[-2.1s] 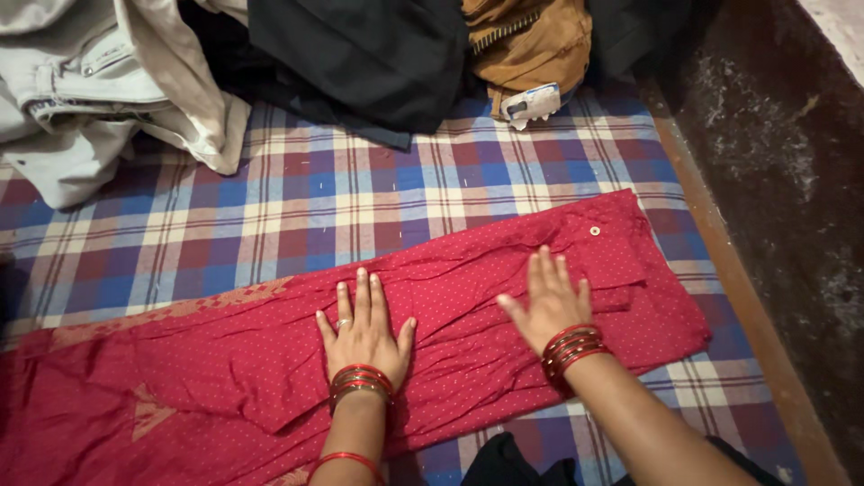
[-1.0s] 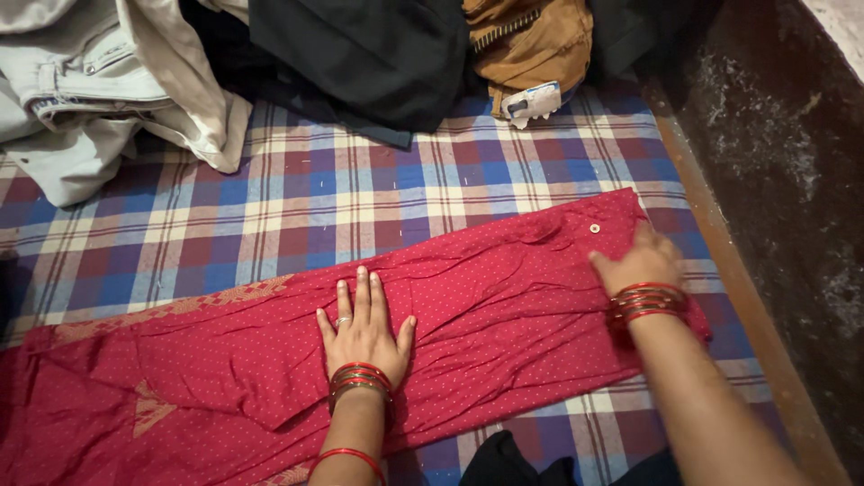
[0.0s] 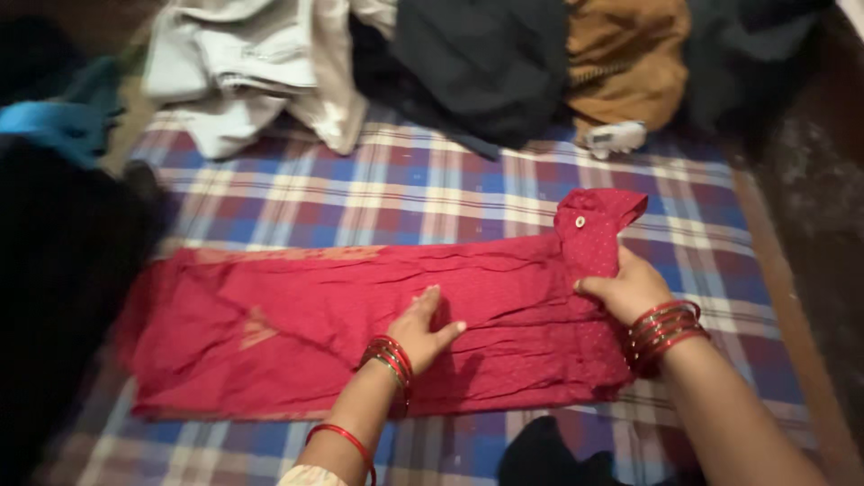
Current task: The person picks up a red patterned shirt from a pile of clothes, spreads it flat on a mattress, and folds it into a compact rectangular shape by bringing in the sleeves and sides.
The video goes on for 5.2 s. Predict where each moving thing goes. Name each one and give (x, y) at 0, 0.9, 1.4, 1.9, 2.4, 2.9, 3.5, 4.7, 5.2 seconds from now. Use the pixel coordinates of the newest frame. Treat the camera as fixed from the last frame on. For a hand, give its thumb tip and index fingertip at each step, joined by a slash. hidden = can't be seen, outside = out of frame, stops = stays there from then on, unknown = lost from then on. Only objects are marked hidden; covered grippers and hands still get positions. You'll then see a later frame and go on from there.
red patterned shirt: (391, 321) (268, 332) (274, 343) (446, 310) (519, 327) (519, 327) (525, 329) (530, 332) (533, 326)
left hand: (462, 327)/(431, 281) (60, 354)/(126, 336) (169, 358)/(79, 367) (320, 354)/(298, 324) (425, 345)/(434, 300) (384, 324)/(389, 292) (410, 290)/(407, 285) (459, 377)/(436, 295) (421, 310)/(386, 289)
right hand: (578, 281)/(584, 257) (84, 383)/(84, 284) (389, 317)/(419, 304) (556, 287)/(568, 263) (487, 338)/(491, 289) (461, 366)/(462, 322) (463, 362)/(460, 355) (473, 415)/(459, 316) (483, 361)/(489, 296)

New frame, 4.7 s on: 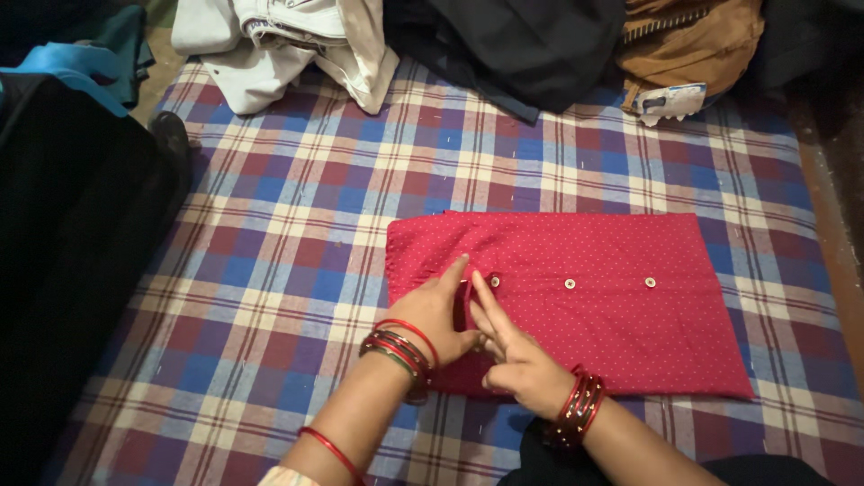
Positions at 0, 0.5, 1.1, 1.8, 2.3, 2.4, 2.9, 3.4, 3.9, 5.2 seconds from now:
left hand: (481, 342)/(462, 255) (444, 271)/(408, 246) (499, 285)/(487, 232) (454, 265)/(418, 214) (449, 246)/(429, 201) (423, 232)/(392, 199) (414, 252)/(367, 226) (480, 311)/(451, 257) (473, 309)/(445, 258) (480, 294)/(444, 238)
right hand: (493, 382)/(485, 279) (507, 328)/(519, 261) (516, 340)/(519, 281) (504, 342)/(510, 279) (503, 344)/(509, 283) (504, 344)/(509, 281) (504, 348)/(511, 286) (509, 306)/(512, 260) (490, 299)/(495, 254) (547, 242)/(579, 209)

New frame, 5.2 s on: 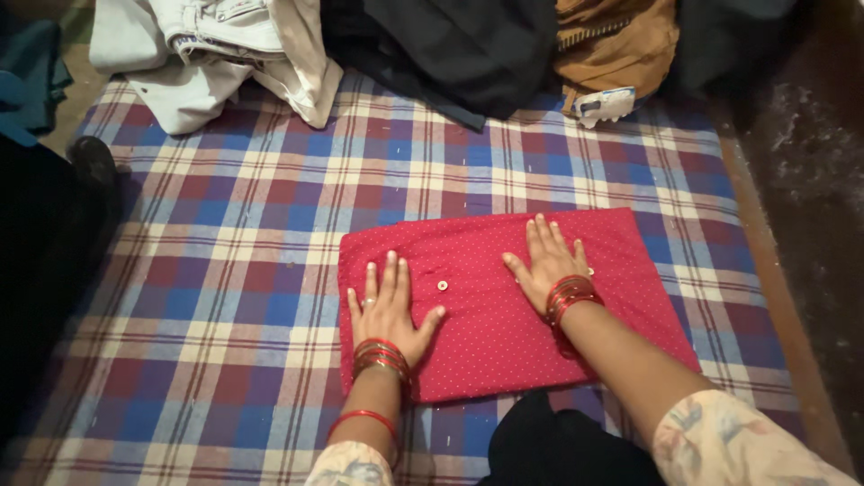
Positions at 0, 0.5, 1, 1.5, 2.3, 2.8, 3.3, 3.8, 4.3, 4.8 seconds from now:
red patterned shirt: (510, 305) (510, 305) (510, 305) (510, 305) (510, 305) (510, 305) (510, 305) (497, 300) (421, 309) (381, 308)
left hand: (444, 311)/(403, 257) (453, 261)/(434, 218) (401, 289)/(363, 245) (429, 338)/(395, 285) (450, 309)/(412, 262) (436, 290)/(395, 244) (422, 311)/(383, 265) (402, 366)/(372, 301) (373, 304)/(371, 283) (343, 301)/(364, 309)
right hand: (504, 253)/(532, 218) (486, 256)/(506, 217) (575, 254)/(605, 223) (420, 341)/(417, 282) (554, 286)/(612, 252) (577, 277)/(615, 240) (599, 294)/(631, 257) (617, 309)/(668, 273) (507, 263)/(522, 228) (340, 344)/(334, 301)

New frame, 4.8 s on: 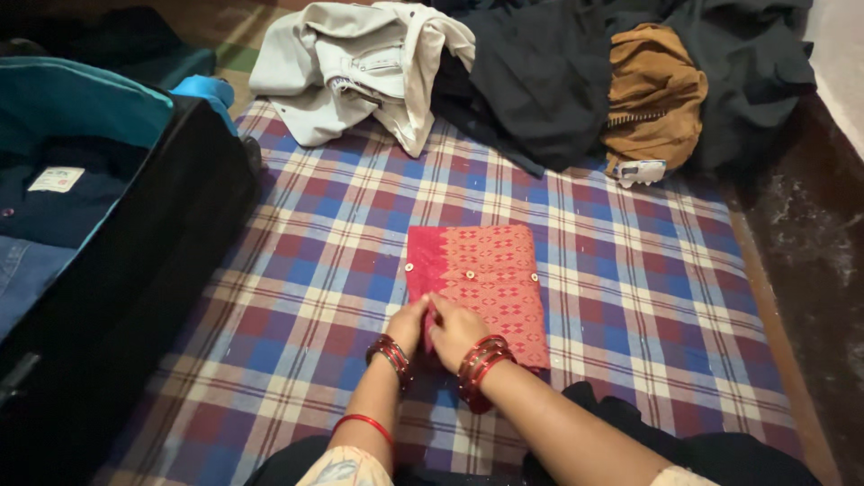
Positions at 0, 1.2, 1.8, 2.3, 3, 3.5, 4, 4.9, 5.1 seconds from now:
red patterned shirt: (475, 300) (481, 297) (481, 297) (469, 297) (535, 268) (524, 287) stops
left hand: (428, 298)/(438, 310) (464, 257)/(439, 225) (477, 334)/(455, 279) (476, 324)/(438, 278) (455, 269)/(467, 271) (502, 305)/(474, 271) (517, 294)/(484, 245) (502, 266)/(482, 232) (496, 257)/(476, 226)
right hand: (436, 326)/(432, 292) (487, 250)/(508, 228) (490, 341)/(498, 295) (512, 299)/(559, 279) (558, 314)/(524, 296) (535, 315)/(547, 286) (527, 278)/(557, 250) (518, 265)/(534, 240) (521, 259)/(531, 234)

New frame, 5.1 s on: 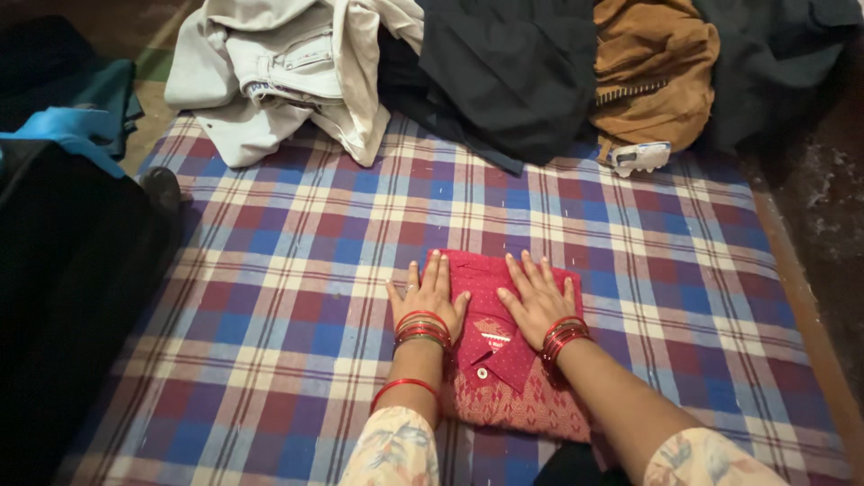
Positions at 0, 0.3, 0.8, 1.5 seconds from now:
red patterned shirt: (504, 342) (504, 342) (483, 337) (436, 354)
left hand: (467, 295)/(441, 256) (453, 332)/(418, 286) (417, 330)/(378, 303) (352, 308)/(350, 288)
right hand: (499, 292)/(511, 257) (519, 333)/(539, 295) (526, 349)/(562, 316) (518, 363)/(503, 339)

